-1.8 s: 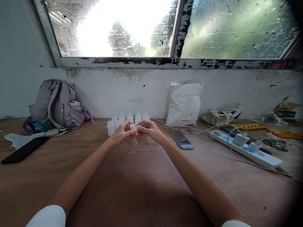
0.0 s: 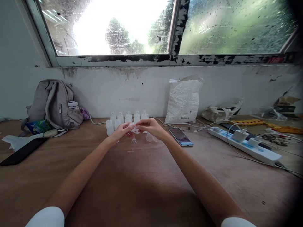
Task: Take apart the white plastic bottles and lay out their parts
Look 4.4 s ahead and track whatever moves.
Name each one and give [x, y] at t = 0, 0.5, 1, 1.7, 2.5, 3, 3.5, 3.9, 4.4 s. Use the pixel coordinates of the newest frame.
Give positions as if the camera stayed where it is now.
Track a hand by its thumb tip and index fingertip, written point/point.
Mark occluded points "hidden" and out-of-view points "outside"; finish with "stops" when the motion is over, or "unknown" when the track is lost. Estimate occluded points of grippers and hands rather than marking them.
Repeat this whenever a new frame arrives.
white screw collar ring: [134, 129] [136, 130] [136, 130] [140, 125] [141, 125] [134, 130] [118, 136] [108, 140] hidden
clear silicone nipple: [134, 129] [133, 129] [133, 130] [127, 134] [128, 141] stops
left hand: [135, 125]/[137, 128] [135, 127]/[138, 129] [134, 128]/[138, 130] [131, 136]/[130, 134] [129, 141]/[130, 139] [133, 128]/[132, 127] unknown
right hand: [137, 127]/[135, 127] [137, 126]/[136, 125] [135, 134]/[132, 125] [139, 127]/[139, 120] [139, 129]/[139, 122] [135, 134]/[133, 123] [134, 133]/[133, 126] stops

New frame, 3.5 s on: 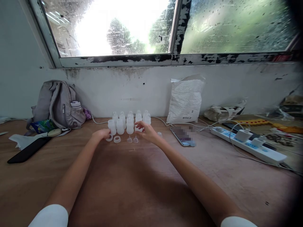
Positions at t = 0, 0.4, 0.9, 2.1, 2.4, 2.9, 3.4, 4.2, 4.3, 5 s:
white screw collar ring: [120, 136] [110, 140] hidden hidden [108, 139] stops
white plastic bottle body: [130, 127] [130, 127] [130, 127] [130, 126] [132, 127] [135, 138] [132, 126] [132, 128] [133, 126] [132, 131]
white screw collar ring: [130, 120] [130, 120] [130, 120] [130, 120] [129, 118] [133, 127] hidden hidden hidden [131, 124]
right hand: [136, 132]/[135, 125] [137, 132]/[135, 126] [138, 131]/[136, 127] [139, 128]/[137, 125] [137, 127]/[134, 123] [137, 140]/[134, 142] [131, 137]/[132, 134] [131, 134]/[134, 129] [131, 134]/[135, 128] [127, 139]/[131, 132]

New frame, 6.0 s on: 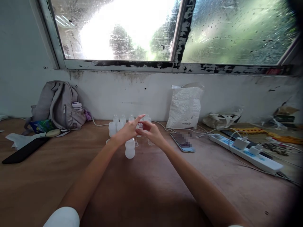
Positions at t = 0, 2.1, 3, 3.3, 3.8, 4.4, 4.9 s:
white plastic bottle body: [130, 149] [141, 130] [143, 144] [139, 150] [135, 141] [136, 144] [139, 143]
clear dome bottle cap: [140, 127] [151, 140] stops
white screw collar ring: [130, 141] [146, 128] [148, 134] [146, 138] [142, 129] [145, 131] [145, 129]
left hand: [141, 132]/[145, 115] [144, 136]/[142, 128] [149, 146]/[149, 143] [146, 146]/[147, 150] [137, 140]/[142, 139] [136, 143]/[143, 143] [140, 143]/[147, 142]
right hand: [138, 129]/[138, 123] [144, 122]/[147, 126] [145, 125]/[151, 130] [142, 129]/[147, 133] [147, 127]/[144, 123] [150, 136]/[143, 122] [146, 129]/[141, 120]

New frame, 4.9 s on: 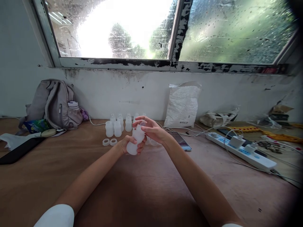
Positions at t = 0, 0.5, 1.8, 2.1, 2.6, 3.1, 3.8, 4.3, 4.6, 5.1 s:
white plastic bottle body: [134, 143] [138, 135] [127, 127] stops
white screw collar ring: [141, 129] [142, 122] [146, 119] [145, 120] [143, 121] [136, 126] [133, 145] [132, 151] stops
clear silicone nipple: [143, 124] [143, 118] [147, 116] [145, 117] [144, 118] [138, 126] [136, 145] [134, 151] stops
left hand: [135, 143]/[143, 141] [146, 131]/[145, 129] [129, 130]/[130, 121] [128, 130]/[128, 124] [128, 129]/[127, 124] [141, 129]/[140, 123] [137, 150]/[136, 141] [134, 156]/[133, 149] [134, 158]/[134, 150] [135, 159]/[134, 150]
right hand: [141, 128]/[136, 120] [145, 122]/[145, 116] [148, 118]/[147, 115] [146, 120]/[145, 116] [143, 122]/[143, 118] [137, 128]/[140, 126] [136, 144]/[137, 144] [135, 154]/[135, 152] [136, 155]/[135, 155] [135, 155]/[138, 153]

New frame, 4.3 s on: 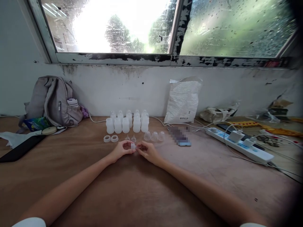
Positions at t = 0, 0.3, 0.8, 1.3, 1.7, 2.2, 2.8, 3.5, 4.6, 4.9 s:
clear silicone nipple: [135, 147] [136, 148] [137, 148] [137, 148] [136, 148] [135, 148] [133, 148] [127, 144] [122, 137] [123, 138]
left hand: [135, 151]/[134, 144] [136, 154]/[135, 145] [137, 154]/[135, 145] [136, 155]/[135, 146] [137, 157]/[135, 147] [139, 155]/[138, 144] [137, 156]/[136, 142] [126, 153]/[131, 139] [123, 138]/[123, 133] [125, 140]/[127, 136]
right hand: [137, 149]/[136, 148] [137, 150]/[136, 150] [136, 150]/[139, 148] [138, 151]/[137, 149] [139, 152]/[140, 149] [139, 150]/[141, 146] [139, 147]/[137, 144] [131, 154]/[132, 146] [135, 149]/[136, 143] [135, 150]/[135, 141]

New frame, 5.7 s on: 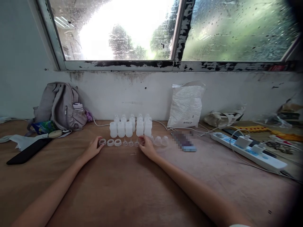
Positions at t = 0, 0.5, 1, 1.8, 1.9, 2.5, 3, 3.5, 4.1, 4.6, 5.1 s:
white plastic baby bottle: [140, 129] [140, 129] [140, 129] [140, 129] [140, 129] [140, 129] [139, 128] [145, 132] [141, 149] [144, 153] [145, 153]
clear dome bottle cap: [140, 119] [140, 119] [140, 119] [140, 119] [140, 119] [140, 119] [140, 119] [146, 123] [147, 131] [156, 118] [156, 131]
left hand: [104, 143]/[103, 138] [106, 144]/[106, 137] [128, 142]/[126, 141] [130, 143]/[128, 142] [130, 143]/[128, 142] [130, 143]/[129, 137] [128, 140]/[130, 137] [148, 138]/[145, 130] [141, 154]/[148, 152] [148, 154]/[151, 149] [150, 153]/[152, 149]
right hand: [142, 144]/[139, 138] [134, 145]/[134, 142] [140, 143]/[136, 139] [134, 144]/[134, 141] [134, 144]/[135, 141] [136, 135]/[135, 130] [139, 123]/[140, 119] [145, 120]/[143, 120] [143, 123]/[142, 118] [158, 115]/[158, 110] [154, 134]/[154, 131]

